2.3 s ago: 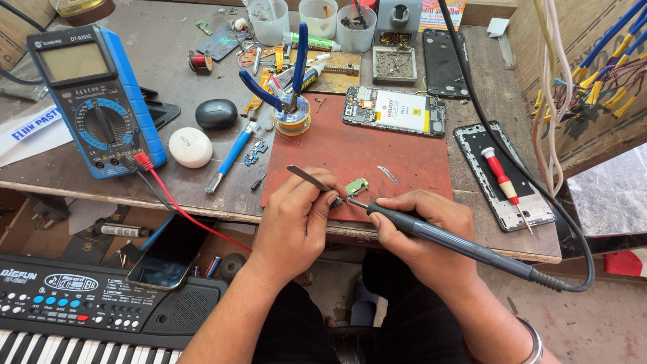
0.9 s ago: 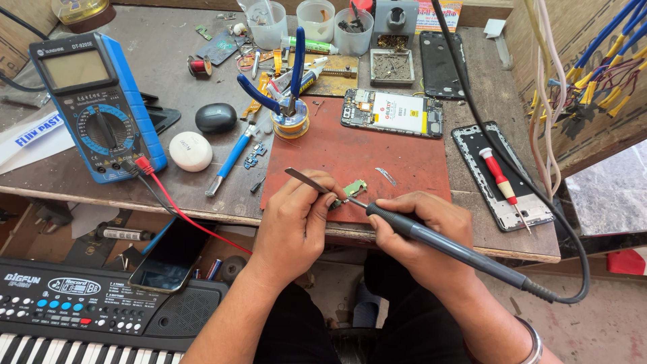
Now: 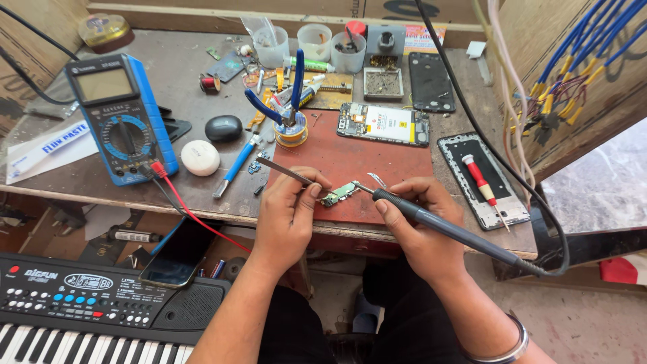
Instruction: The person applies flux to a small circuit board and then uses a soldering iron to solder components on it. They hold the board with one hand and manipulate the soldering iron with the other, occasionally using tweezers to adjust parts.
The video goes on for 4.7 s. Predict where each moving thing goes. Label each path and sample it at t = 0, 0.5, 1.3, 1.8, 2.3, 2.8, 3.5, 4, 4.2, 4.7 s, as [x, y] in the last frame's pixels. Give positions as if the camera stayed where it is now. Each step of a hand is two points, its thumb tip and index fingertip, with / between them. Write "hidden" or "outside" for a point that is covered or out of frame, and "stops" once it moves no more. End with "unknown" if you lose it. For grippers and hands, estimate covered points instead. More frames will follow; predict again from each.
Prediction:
dark grey soldering iron: [443, 226] [444, 112] [427, 45] [439, 24] [402, 29] [400, 37] stops
dark metal tweezers: [293, 176] [287, 176] [287, 173] [289, 172] [291, 171] [285, 169] [298, 165] [338, 176] [344, 178] [343, 180]
small green circuit board: [340, 194] [339, 198] [339, 198] [339, 198] [339, 198] [339, 198] [353, 207] [362, 203] stops
left hand: [316, 184]/[323, 183] [309, 184]/[317, 184] [307, 184]/[317, 184] [310, 183]/[318, 183] [313, 182]/[318, 183] [298, 179]/[311, 188] [304, 187]/[318, 199] [354, 208]/[341, 203] [354, 210]/[344, 203] [356, 210]/[355, 195]
right hand: [381, 203]/[395, 192] [410, 111]/[410, 88] [397, 49]/[403, 50] [407, 28]/[419, 34] [375, 40]/[385, 24] [372, 181]/[365, 165] [381, 215]/[371, 198] [388, 201]/[381, 184] stops

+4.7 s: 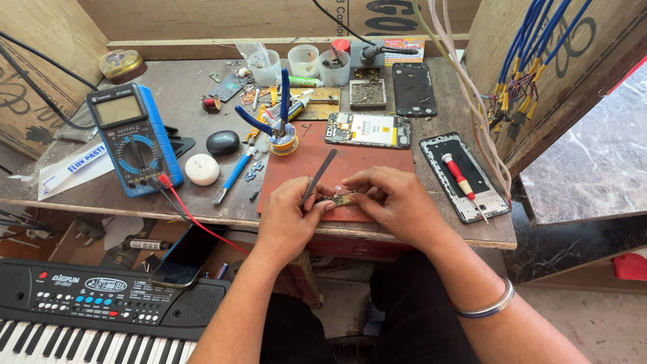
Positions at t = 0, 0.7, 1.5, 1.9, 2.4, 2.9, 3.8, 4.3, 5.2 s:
dark grey soldering iron: [371, 52] [371, 52] [371, 52] [371, 52] [371, 52] [369, 51] [421, 212] [416, 226] [417, 215]
small green circuit board: [342, 199] [343, 198] [342, 197] [342, 197] [345, 197] [337, 199] [339, 193] [338, 186] [341, 186]
left hand: [331, 205]/[329, 191] [331, 205]/[330, 191] [333, 210]/[329, 195] [331, 208]/[326, 200] [330, 207]/[323, 202] [324, 210]/[312, 208] [328, 205]/[315, 200] [329, 200]/[316, 198] [330, 197]/[317, 195]
right hand: [359, 199]/[349, 182] [355, 203]/[353, 177] [359, 200]/[352, 178] [357, 200]/[352, 179] [360, 192]/[358, 175] [349, 60]/[392, 39] [388, 201]/[378, 185] [369, 212]/[372, 198] [366, 202]/[373, 196]

